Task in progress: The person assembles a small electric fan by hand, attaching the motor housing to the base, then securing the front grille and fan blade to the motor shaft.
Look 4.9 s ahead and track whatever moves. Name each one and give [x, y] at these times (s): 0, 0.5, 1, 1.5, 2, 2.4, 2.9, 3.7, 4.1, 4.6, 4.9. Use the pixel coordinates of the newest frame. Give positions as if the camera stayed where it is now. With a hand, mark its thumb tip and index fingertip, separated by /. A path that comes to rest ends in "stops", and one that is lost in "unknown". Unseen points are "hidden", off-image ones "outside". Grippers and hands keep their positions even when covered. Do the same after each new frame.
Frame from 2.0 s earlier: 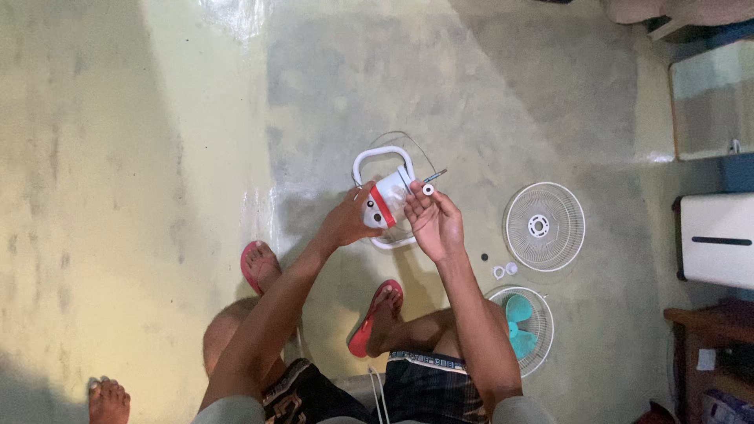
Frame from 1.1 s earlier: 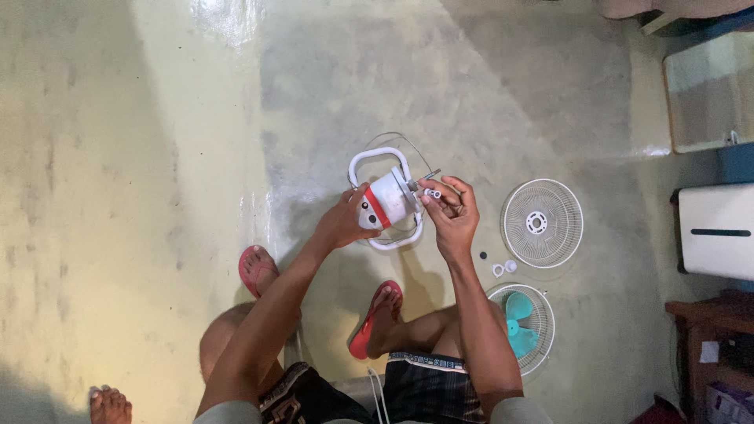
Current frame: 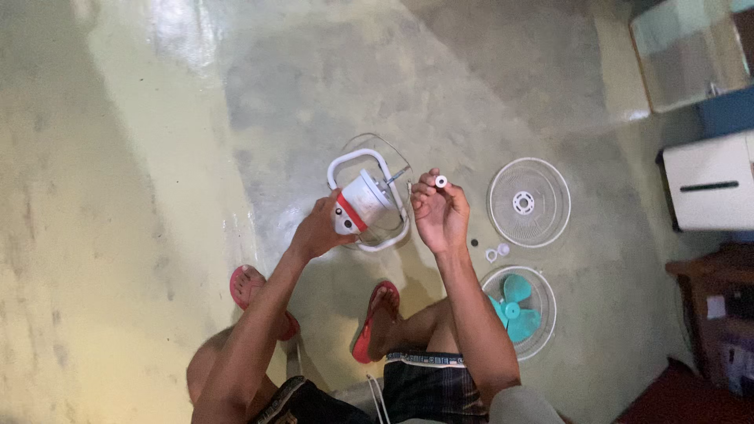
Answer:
white motor cover with red stripe: [357, 206] [353, 211] [351, 217] [340, 219] [324, 221] [320, 224] [358, 220] [358, 216] [351, 220] stops
fan motor on white tubular stand: [377, 192] [376, 191] [372, 196] [365, 197] [354, 199] [351, 200] [383, 199] [385, 198] [376, 201] stops
small white knob: [441, 181] [544, 195] [475, 261] [478, 249] [473, 250] [475, 246] [480, 257] stops
left hand: [356, 243]/[335, 188] [355, 242]/[334, 188] [352, 249]/[334, 196] [345, 252]/[327, 193] [332, 250]/[309, 193] [328, 253]/[303, 198] [365, 249]/[347, 197] [341, 259]/[309, 206] [353, 258]/[317, 206] [351, 253]/[327, 206] [351, 254]/[325, 208]
right hand: [446, 184]/[437, 175] [544, 201]/[541, 198] [472, 259]/[470, 259] [466, 248]/[464, 249] [458, 249]/[458, 250] [457, 247]/[458, 247] [420, 237]/[418, 234] [399, 202]/[416, 192] [375, 209]/[395, 204] [378, 202]/[382, 199] [378, 202]/[384, 194]

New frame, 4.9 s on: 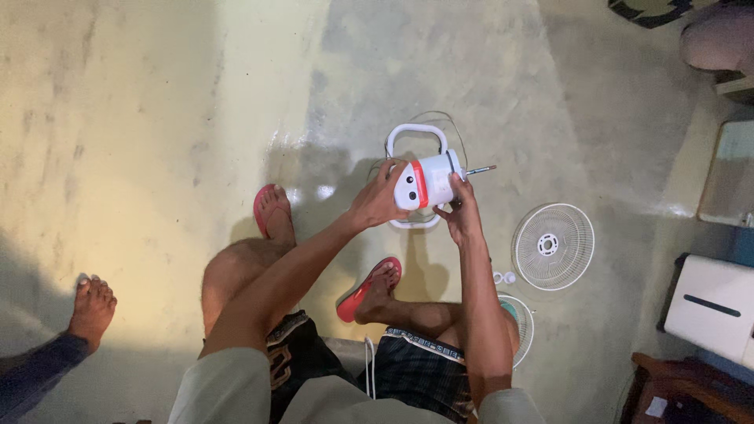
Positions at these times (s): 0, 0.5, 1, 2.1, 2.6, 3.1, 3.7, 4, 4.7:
white motor cover with red stripe: [424, 183] [424, 183] [426, 182] [430, 180] [414, 185] [371, 203] [367, 173] stops
fan motor on white tubular stand: [452, 174] [452, 172] [454, 172] [452, 170] [444, 175] [434, 178] [435, 176] [437, 176] [454, 174]
left hand: [408, 214]/[404, 161] [408, 215]/[401, 163] [411, 214]/[406, 160] [428, 208]/[427, 156] [417, 213]/[412, 157] [375, 227]/[376, 171] [369, 197]/[358, 139] [366, 199]/[355, 142] [366, 203]/[356, 142]
right hand: [457, 177]/[455, 172] [458, 176]/[459, 172] [457, 176]/[459, 172] [456, 174]/[458, 169] [457, 173]/[456, 171] [458, 172]/[459, 170] [456, 164]/[457, 171] [461, 164]/[457, 177] [495, 167]/[466, 168]

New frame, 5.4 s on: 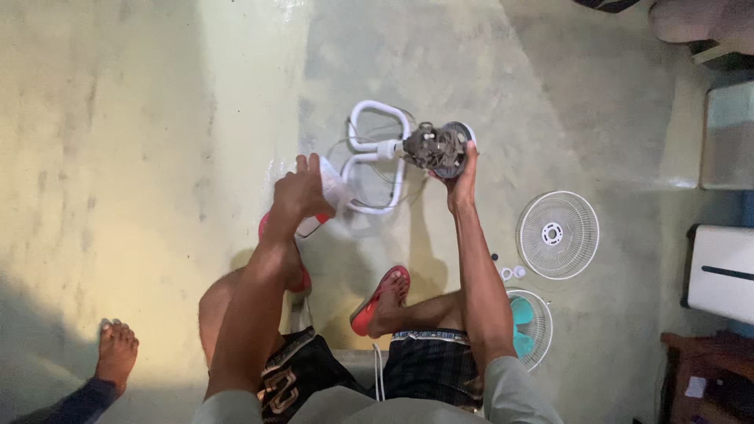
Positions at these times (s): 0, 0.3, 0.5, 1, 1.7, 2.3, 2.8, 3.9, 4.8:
white motor cover with red stripe: [326, 192] [316, 192] [312, 191] [311, 190] [351, 188] [426, 171] [436, 157] [421, 151] [421, 157]
fan motor on white tubular stand: [428, 150] [407, 141] [395, 143] [384, 144] stops
left hand: [328, 218]/[313, 163] [324, 218]/[301, 166] [322, 217]/[299, 165] [320, 217]/[293, 165] [349, 198]/[333, 146] [395, 149]/[403, 140] [398, 175]/[389, 130] [415, 202]/[436, 201] [366, 164]/[389, 153]
right hand: [474, 145]/[450, 138] [449, 131]/[427, 130] [429, 131]/[413, 135] [419, 138]/[412, 140] [416, 195]/[405, 195] [451, 183]/[442, 158] [458, 187]/[448, 158] [452, 204]/[444, 163] [484, 176]/[454, 142]

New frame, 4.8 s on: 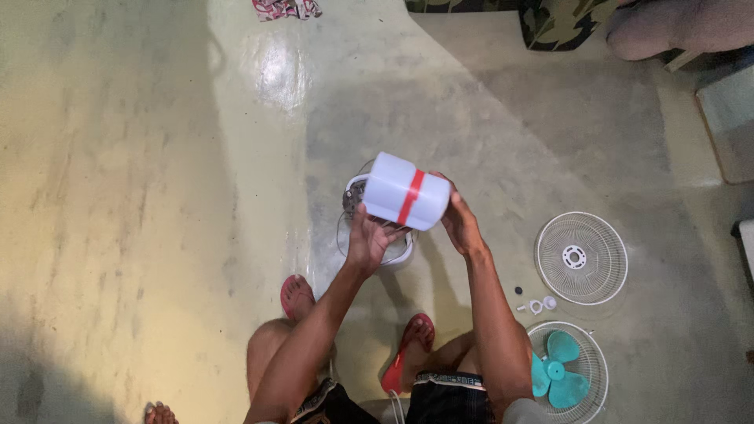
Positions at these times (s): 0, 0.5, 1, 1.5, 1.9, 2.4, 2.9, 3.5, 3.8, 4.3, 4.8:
white motor cover with red stripe: [405, 193] [372, 190] [382, 189] [399, 216] [400, 216] [396, 205] [386, 202] [362, 185] [298, 163] [293, 181] [335, 213]
fan motor on white tubular stand: [355, 201] [355, 201] [355, 201] [355, 201] [355, 201] [355, 201] [355, 201] [355, 201] [355, 201] [368, 200] [373, 199]
left hand: [358, 206]/[384, 198] [341, 201]/[374, 189] [334, 199]/[367, 185] [374, 243]/[373, 194] [387, 258]/[377, 199] [379, 238]/[366, 187] [343, 204]/[352, 195] [366, 210]/[343, 190] [299, 189]/[268, 171] [272, 188]/[264, 180] [313, 208]/[310, 209]
right hand: [457, 195]/[434, 176] [456, 186]/[427, 179] [452, 190]/[425, 184] [428, 213]/[405, 206] [432, 207]/[408, 198] [431, 204]/[409, 198] [400, 223]/[422, 192] [406, 219]/[405, 202] [418, 213]/[419, 204] [408, 202]/[413, 202] [399, 199]/[399, 200]

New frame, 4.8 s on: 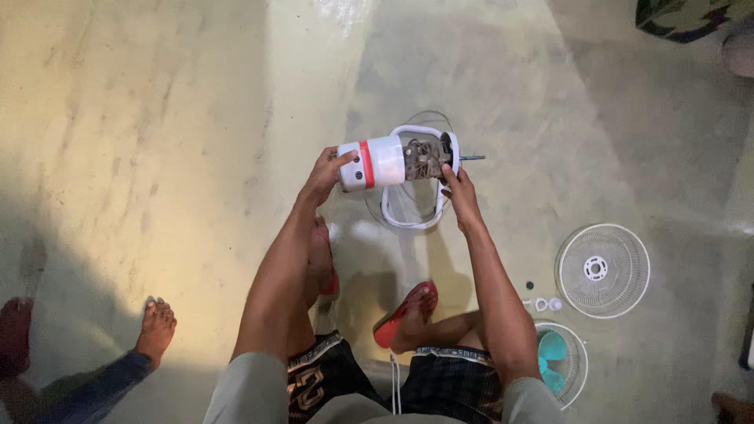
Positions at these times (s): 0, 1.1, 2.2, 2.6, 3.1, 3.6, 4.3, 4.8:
white motor cover with red stripe: [372, 163] [402, 159] [405, 157] [399, 157] [397, 155] [398, 159] [408, 156] [406, 155]
fan motor on white tubular stand: [424, 161] [444, 153] [448, 148] [443, 149] [445, 149] [459, 153] [466, 154] [453, 151]
left hand: [353, 152]/[345, 150] [384, 150]/[371, 140] [390, 142]/[377, 134] [383, 137]/[377, 133] [381, 136]/[370, 122] [381, 139]/[373, 134] [396, 145]/[387, 128] [398, 142]/[388, 139]

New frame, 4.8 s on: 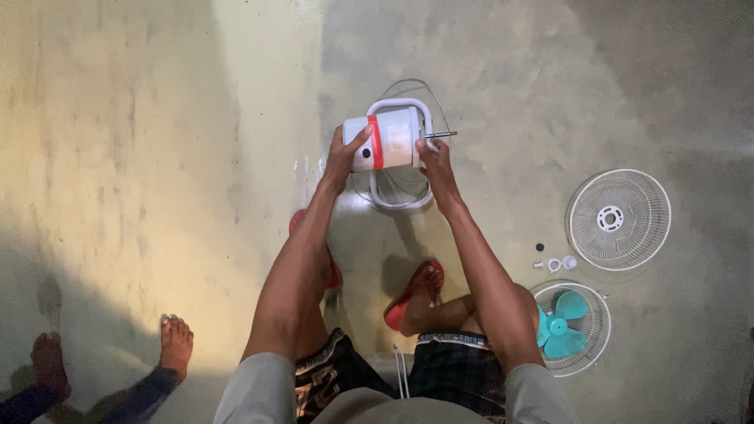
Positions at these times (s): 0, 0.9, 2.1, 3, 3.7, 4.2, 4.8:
white motor cover with red stripe: [379, 140] [386, 151] [455, 198] [474, 207] [438, 173] [404, 157] [402, 152]
fan motor on white tubular stand: [417, 138] [419, 145] [397, 173] [387, 164] [391, 166] [436, 146] [432, 141]
left hand: [367, 129]/[359, 125] [356, 128]/[363, 126] [469, 239]/[421, 199] [479, 252]/[444, 217] [432, 203]/[402, 171] [364, 138]/[375, 133] [370, 136]/[379, 144]
right hand: [423, 143]/[429, 137] [418, 147]/[415, 144] [518, 180]/[477, 158] [509, 194]/[458, 161] [481, 153]/[455, 146] [444, 146]/[434, 134] [435, 139]/[429, 132]

